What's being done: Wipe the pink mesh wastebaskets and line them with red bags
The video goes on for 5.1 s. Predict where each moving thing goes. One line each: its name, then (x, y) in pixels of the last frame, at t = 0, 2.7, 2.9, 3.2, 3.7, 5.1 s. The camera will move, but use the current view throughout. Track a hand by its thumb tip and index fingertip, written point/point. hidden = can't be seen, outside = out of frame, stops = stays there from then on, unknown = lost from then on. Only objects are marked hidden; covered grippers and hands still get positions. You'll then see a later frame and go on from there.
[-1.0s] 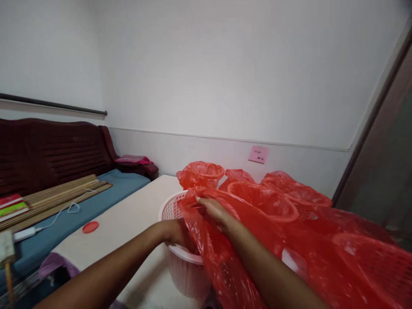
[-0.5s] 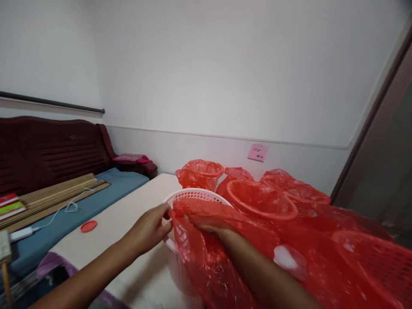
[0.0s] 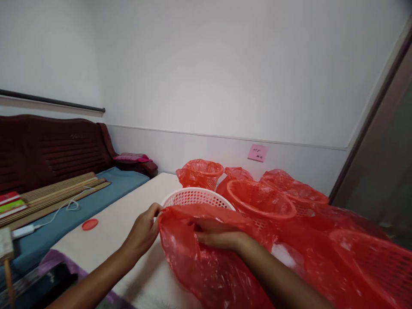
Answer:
pale pink mesh wastebasket: (193, 236) (193, 236) (193, 236) (193, 236) (193, 236) (179, 265)
red plastic bag: (200, 253) (189, 266) (188, 252) (186, 244) (187, 248) (186, 259)
left hand: (166, 215)/(164, 218) (153, 217)/(151, 209) (157, 221)/(151, 230) (153, 237)/(154, 243) (147, 245)/(152, 250) (163, 222)/(161, 208)

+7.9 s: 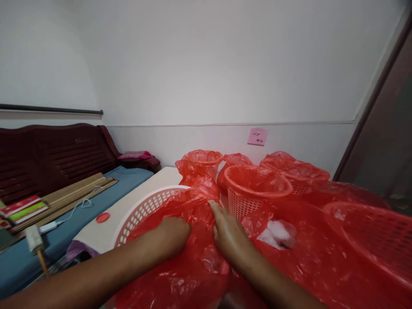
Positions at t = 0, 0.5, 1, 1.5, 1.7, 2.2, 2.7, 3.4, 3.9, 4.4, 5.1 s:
pale pink mesh wastebasket: (169, 249) (167, 245) (167, 239) (167, 240) (166, 240) (170, 237) (170, 241) (173, 235) (174, 234) (175, 233) (164, 242)
red plastic bag: (187, 253) (188, 251) (187, 244) (178, 241) (178, 241) (179, 238) (173, 230) (178, 223) (180, 221) (181, 223) (174, 223)
right hand: (220, 225)/(210, 201) (217, 230)/(207, 203) (217, 223)/(208, 200) (214, 216)/(207, 195) (214, 216)/(207, 196) (217, 216)/(209, 194) (212, 210)/(205, 191) (199, 193)/(198, 188) (202, 197)/(195, 187) (205, 195)/(202, 187) (211, 201)/(213, 198)

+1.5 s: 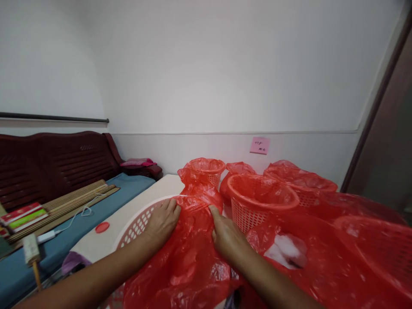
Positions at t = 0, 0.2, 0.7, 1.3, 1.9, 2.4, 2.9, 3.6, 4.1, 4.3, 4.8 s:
pale pink mesh wastebasket: (169, 256) (168, 256) (173, 252) (172, 257) (175, 249) (176, 248) (177, 247) (167, 257) stops
red plastic bag: (180, 256) (180, 256) (181, 253) (175, 243) (180, 236) (182, 233) (183, 235) (176, 236) (170, 234) (173, 233) (173, 226)
left hand: (173, 216)/(177, 215) (176, 214)/(177, 212) (185, 197)/(183, 200) (168, 195)/(164, 199) (165, 192)/(163, 195) (160, 197)/(159, 202) (140, 209)/(142, 211) (127, 228)/(127, 230) (122, 237)/(125, 224) (138, 278)/(148, 235) (145, 267)/(147, 255)
right hand: (218, 229)/(211, 206) (218, 229)/(210, 207) (221, 228)/(212, 205) (216, 222)/(208, 202) (201, 204)/(201, 198) (205, 207)/(198, 197) (207, 206)/(204, 197) (215, 213)/(216, 209) (222, 241)/(217, 228) (222, 251)/(216, 237) (222, 254)/(218, 253)

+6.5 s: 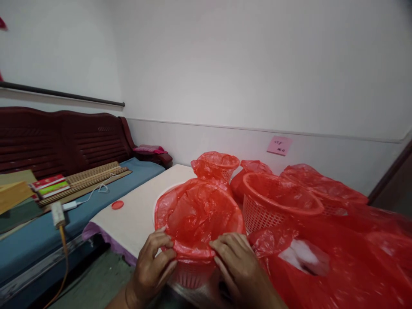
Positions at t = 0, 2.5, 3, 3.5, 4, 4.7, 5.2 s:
pale pink mesh wastebasket: (197, 242) (200, 241) (201, 244) (199, 254) (203, 253) (212, 252) (212, 248)
red plastic bag: (198, 219) (201, 236) (202, 240) (201, 249) (205, 248) (213, 247) (213, 244)
left hand: (170, 254)/(177, 255) (155, 215)/(158, 213) (151, 215)/(150, 225) (152, 243)/(156, 239) (149, 250)/(156, 247) (156, 242)/(157, 239) (155, 224)/(162, 226)

